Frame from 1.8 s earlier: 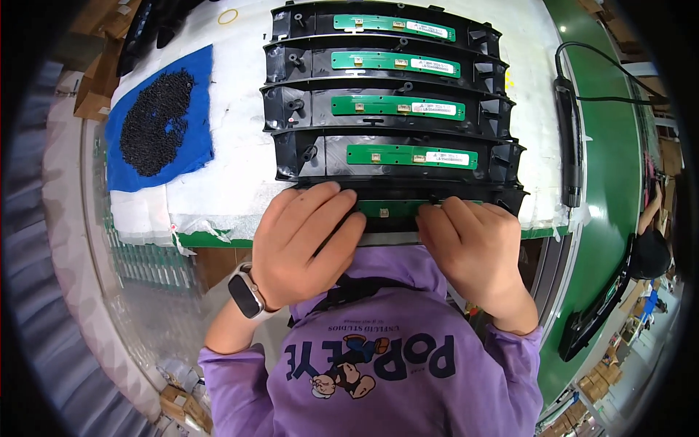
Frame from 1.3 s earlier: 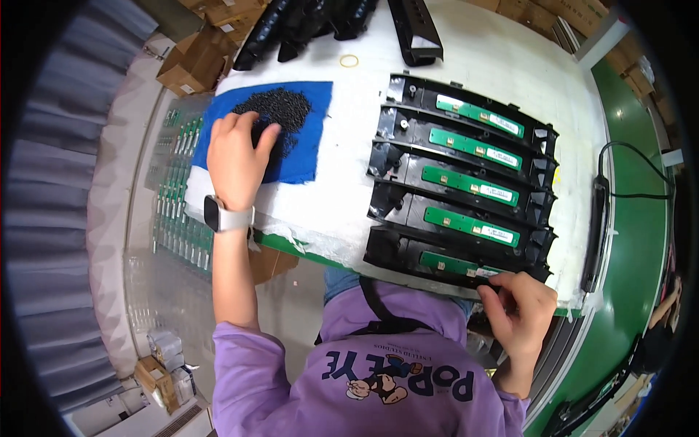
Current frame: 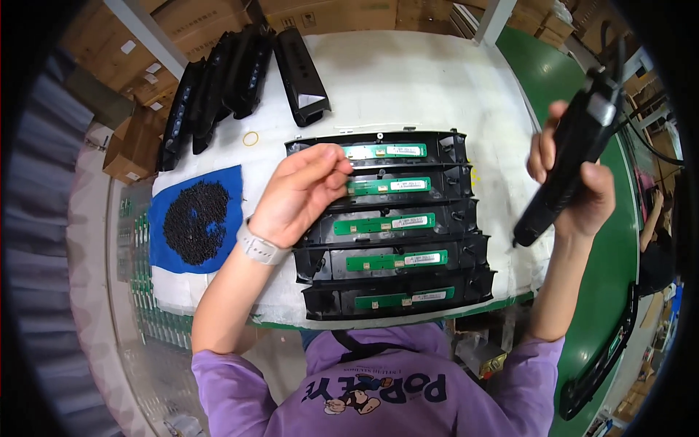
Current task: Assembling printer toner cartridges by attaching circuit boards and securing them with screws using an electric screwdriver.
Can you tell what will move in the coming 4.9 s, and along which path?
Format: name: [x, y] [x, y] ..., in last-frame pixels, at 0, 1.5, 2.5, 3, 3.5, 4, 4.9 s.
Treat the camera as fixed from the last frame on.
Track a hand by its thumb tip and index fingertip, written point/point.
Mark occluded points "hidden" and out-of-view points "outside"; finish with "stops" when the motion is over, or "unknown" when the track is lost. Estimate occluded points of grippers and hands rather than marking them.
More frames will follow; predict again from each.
black electric screwdriver: [570, 162] [488, 87] [425, 61] [417, 62] [464, 58] [504, 81] [478, 66]
left hand: [332, 151]/[343, 158] [375, 189]/[385, 181] [341, 176]/[365, 161] [341, 174]/[365, 164] [351, 159]/[366, 144] [356, 149]/[373, 148] [322, 134]/[332, 135]
right hand: [592, 167]/[543, 96] [551, 47]/[482, 8] [379, 71]/[386, 74] [373, 77]/[378, 71] [426, 57]/[409, 37] [568, 75]/[498, 18] [446, 59]/[438, 52]

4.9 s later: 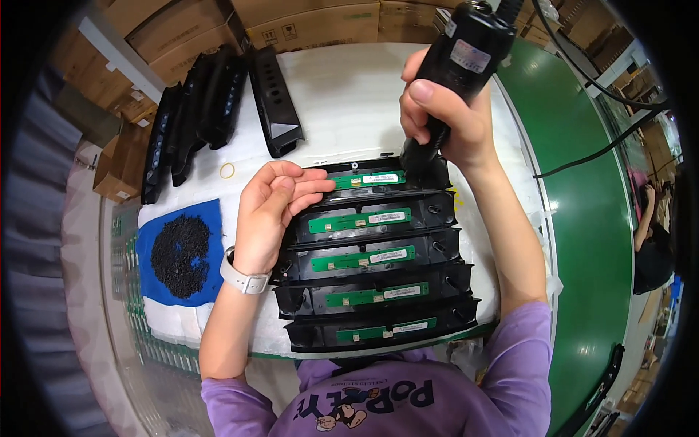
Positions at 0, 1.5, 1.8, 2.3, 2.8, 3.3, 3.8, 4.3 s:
black electric screwdriver: [453, 87] [493, 148] [493, 155] [376, 78] [336, 82] [361, 85] [402, 120] [434, 129]
left hand: [291, 170]/[301, 169] [333, 195]/[341, 212] [337, 202]/[344, 222] [264, 163]/[277, 154] [280, 166]/[295, 154] [283, 162]/[312, 160] [317, 185]/[345, 192] [339, 199]/[353, 201]
right hand: [414, 86]/[408, 75] [564, 143]/[500, 79] [567, 165]/[495, 95] [328, 88]/[330, 76] [297, 98]/[308, 98] [313, 110]/[317, 101] [446, 112]/[377, 81] [531, 81]/[462, 41]

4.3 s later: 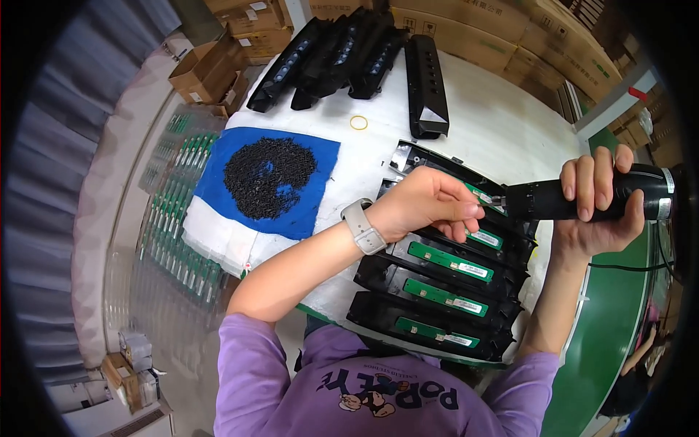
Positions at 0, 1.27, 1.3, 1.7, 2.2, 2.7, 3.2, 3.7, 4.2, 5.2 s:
black electric screwdriver: [584, 197] [550, 204] [551, 205] [540, 122] [506, 112] [493, 111] [592, 221] [580, 223] [583, 213] [573, 250]
left hand: [476, 204]/[478, 211] [298, 225]/[294, 218] [302, 224]/[297, 218] [297, 200]/[290, 198] [340, 200]/[344, 195] [394, 199]/[398, 187] [460, 239]/[468, 229] [452, 249]/[458, 226] [450, 260]/[460, 236] [359, 189]/[371, 181]
right hand: [642, 202]/[625, 159] [613, 181]/[581, 149] [615, 184]/[584, 150] [512, 107]/[504, 105] [464, 110]/[465, 99] [451, 112]/[456, 118] [636, 210]/[624, 176] [613, 201]/[599, 179] [554, 222]/[549, 188] [584, 278]/[572, 217]

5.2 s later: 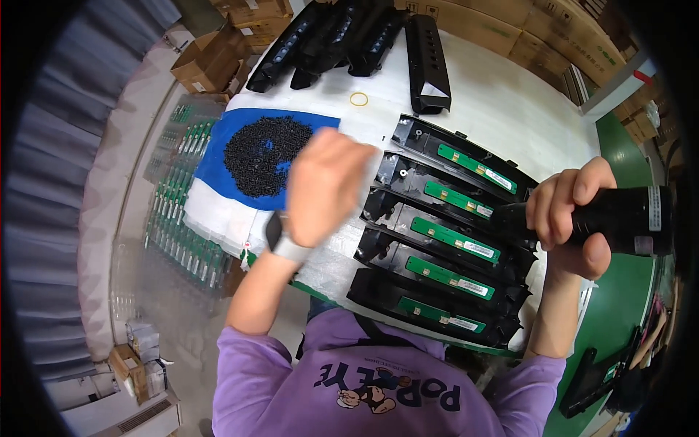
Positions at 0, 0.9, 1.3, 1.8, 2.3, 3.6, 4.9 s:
black electric screwdriver: [584, 219] [569, 226] [589, 224] [576, 242] [565, 234] [552, 209] [553, 208]
left hand: [358, 162]/[370, 153] [310, 188]/[311, 179] [297, 176]/[298, 172] [456, 247]/[467, 235] [450, 249]/[461, 240] [224, 164]/[223, 158] [263, 116]/[267, 108]
right hand: [598, 249]/[582, 184] [599, 270]/[584, 198] [610, 255]/[591, 186] [657, 252]/[637, 199] [643, 236]/[623, 188] [613, 192]/[589, 160] [601, 195]/[573, 162]

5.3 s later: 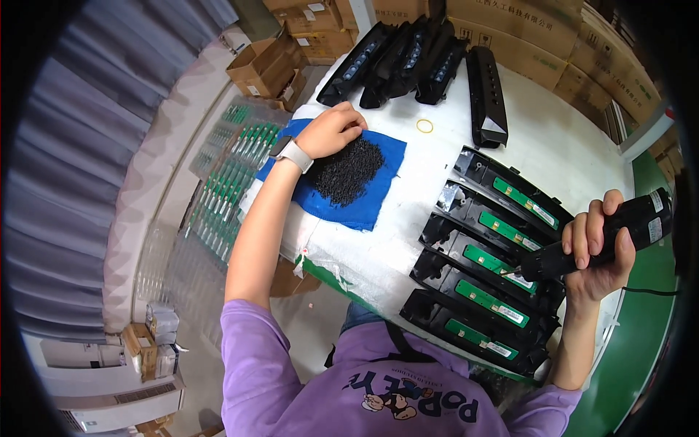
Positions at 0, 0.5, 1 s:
left hand: [359, 129]/[362, 127] [339, 136]/[339, 135] [345, 138]/[349, 136]

